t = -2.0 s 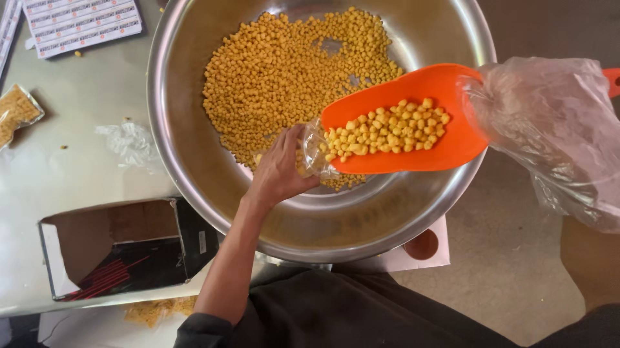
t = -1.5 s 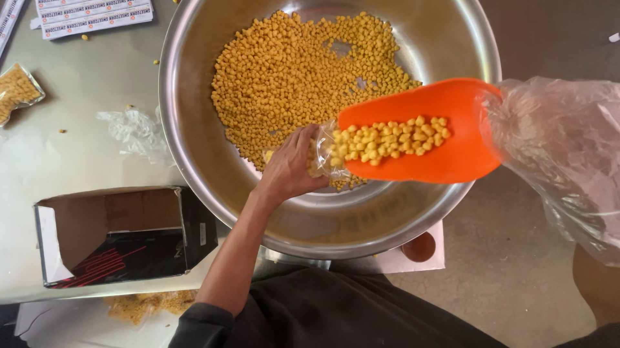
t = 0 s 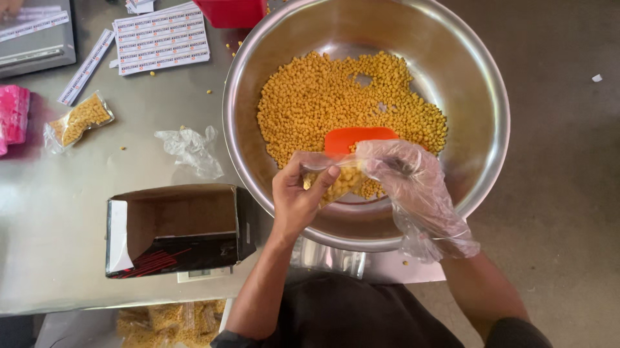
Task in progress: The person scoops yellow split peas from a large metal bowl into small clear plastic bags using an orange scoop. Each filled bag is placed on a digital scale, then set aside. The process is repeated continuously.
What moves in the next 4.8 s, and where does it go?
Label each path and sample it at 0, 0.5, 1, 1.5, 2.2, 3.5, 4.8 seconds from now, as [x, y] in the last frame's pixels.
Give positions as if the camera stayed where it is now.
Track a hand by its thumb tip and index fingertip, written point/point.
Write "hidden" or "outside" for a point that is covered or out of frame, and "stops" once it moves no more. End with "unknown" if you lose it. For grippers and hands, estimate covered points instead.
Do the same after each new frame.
small clear plastic bag: [341, 180] [352, 207] [370, 242] [282, 324] outside hidden hidden
small clear plastic bag: hidden hidden hidden hidden hidden [292, 289] [279, 318]
left hand: [334, 171]/[329, 166] [352, 190]/[351, 181] [363, 223]/[368, 211] [283, 334]/[247, 343] outside [321, 300]/[311, 301] outside/[322, 288]
right hand: [368, 168]/[371, 144] [374, 191]/[374, 182] [396, 208]/[398, 208] [315, 303]/[312, 293] [171, 345]/[169, 338] [311, 307]/[310, 295] outside/[302, 336]

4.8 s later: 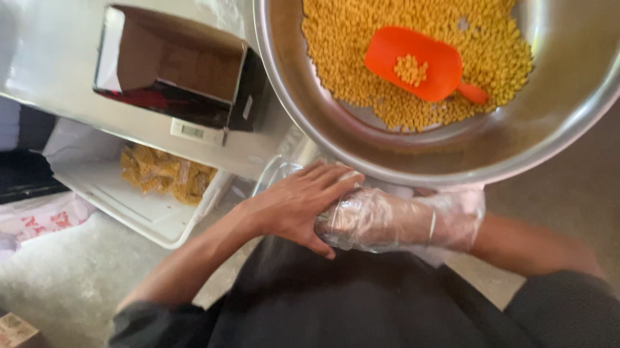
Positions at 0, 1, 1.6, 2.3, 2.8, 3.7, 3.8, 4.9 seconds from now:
orange plastic scoop: [418, 65] [418, 65] outside [392, 110] [506, 58] [517, 57] [523, 58] [534, 55]
small clear plastic bag: [295, 189] [301, 196] [282, 117] [266, 114] [366, 52] [366, 54] [370, 52] [386, 40]
left hand: [332, 257]/[360, 174] [306, 215]/[309, 165] [292, 136]/[294, 98] [282, 130]/[279, 80] [382, 83]/[390, 16] [398, 85]/[406, 17] [400, 84]/[409, 15] [407, 77]/[417, 2]
right hand: [330, 239]/[312, 218] [426, 112]/[419, 109] outside [393, 72]/[392, 66] [592, 16]/[603, 21] [616, 18]/outside outside outside

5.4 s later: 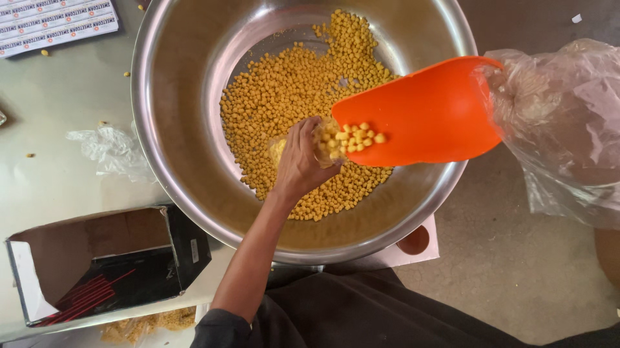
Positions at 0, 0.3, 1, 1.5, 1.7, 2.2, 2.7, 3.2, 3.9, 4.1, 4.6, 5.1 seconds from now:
orange plastic scoop: [426, 114] [380, 130] [303, 150] stops
small clear plastic bag: [312, 147] [290, 150] [322, 218] [321, 207] [325, 200] [251, 188] [38, 298] [35, 278] [35, 281] [35, 281] [34, 280] outside
left hand: [344, 159]/[317, 109] [318, 153]/[266, 119] [325, 199]/[316, 165] [347, 211]/[334, 181] [344, 231]/[302, 164] [224, 337]/[222, 324] outside outside outside/[124, 347] outside/[131, 346] outside outside
right hand: [489, 78]/[502, 75] [424, 112]/[432, 121] [325, 186]/[303, 148] [349, 222]/[335, 192] [359, 226]/[355, 221] [284, 193]/[280, 186] [37, 304]/[47, 295] [36, 260]/[26, 247] [82, 260]/[88, 239] [45, 268]/[43, 253] [49, 259]/[41, 238] outside

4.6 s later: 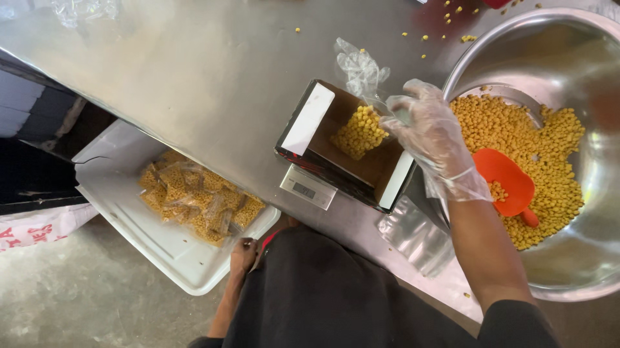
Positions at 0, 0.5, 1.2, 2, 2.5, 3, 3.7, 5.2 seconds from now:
orange plastic scoop: [506, 184] [506, 184] [504, 187] outside [581, 221] outside stops
small clear plastic bag: [362, 130] [405, 171] [513, 202] [532, 203] [539, 189] [583, 201] [504, 216] [535, 247]
left hand: [261, 224]/[255, 225] [414, 217]/[390, 137] [517, 236]/[532, 163] [520, 221]/[549, 177] [543, 210]/[544, 152] [566, 234]/[567, 156] [523, 209]/[521, 199] [549, 224]/[542, 214]
right hand: [382, 125]/[392, 108] [430, 186]/[433, 187] [538, 194]/[539, 207] outside outside/[603, 244] [599, 222]/[601, 200] [517, 221]/[530, 206] [556, 242]/[571, 236]

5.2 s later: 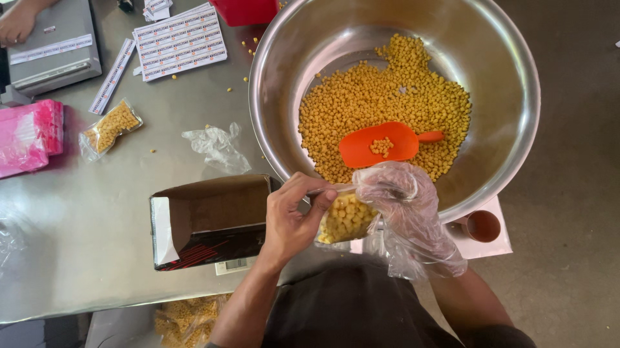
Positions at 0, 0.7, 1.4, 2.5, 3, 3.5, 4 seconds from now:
small clear plastic bag: [345, 215] [340, 218] [364, 220] [376, 223] [347, 235] outside hidden
left hand: [336, 190]/[331, 184] [339, 206]/[336, 199] [356, 220]/[356, 211] [379, 236]/[363, 235] [367, 282]/[364, 267] outside [404, 238]/[393, 227]
right hand: [362, 196]/[369, 182] [364, 205]/[363, 195] [365, 221]/[369, 201] [383, 246]/[382, 229] [396, 246]/[395, 235] [351, 255]/[344, 251] [447, 215]/[441, 205]

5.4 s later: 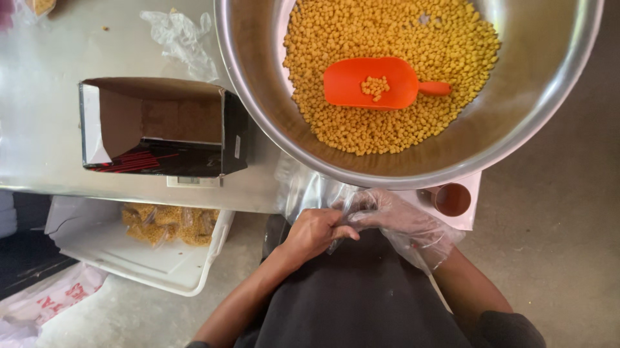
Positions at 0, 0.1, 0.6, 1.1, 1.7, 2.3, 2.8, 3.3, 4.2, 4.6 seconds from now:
orange plastic scoop: [375, 84] [375, 84] [375, 84] [375, 84] [375, 84] [375, 84] [371, 81] [486, 11] [438, 59] [558, 37]
small clear plastic bag: [325, 201] [329, 202] [331, 190] [321, 175] [335, 215] [351, 225] [309, 185] [302, 180] [308, 86] [377, 71]
left hand: [360, 238]/[336, 228] [360, 231]/[342, 228] [350, 208]/[337, 212] [363, 203]/[352, 209] [339, 244]/[365, 185] [363, 244]/[384, 197] [317, 204]/[311, 163] [306, 197]/[307, 160] [336, 110]/[310, 46] [412, 92]/[408, 25]
right hand: [349, 223]/[335, 212] [348, 224]/[346, 225] [371, 206]/[371, 194] [370, 233]/[355, 223] [393, 240]/[370, 210] [358, 238]/[348, 225] [397, 75]/[411, 58] outside [490, 40]/[493, 43] outside

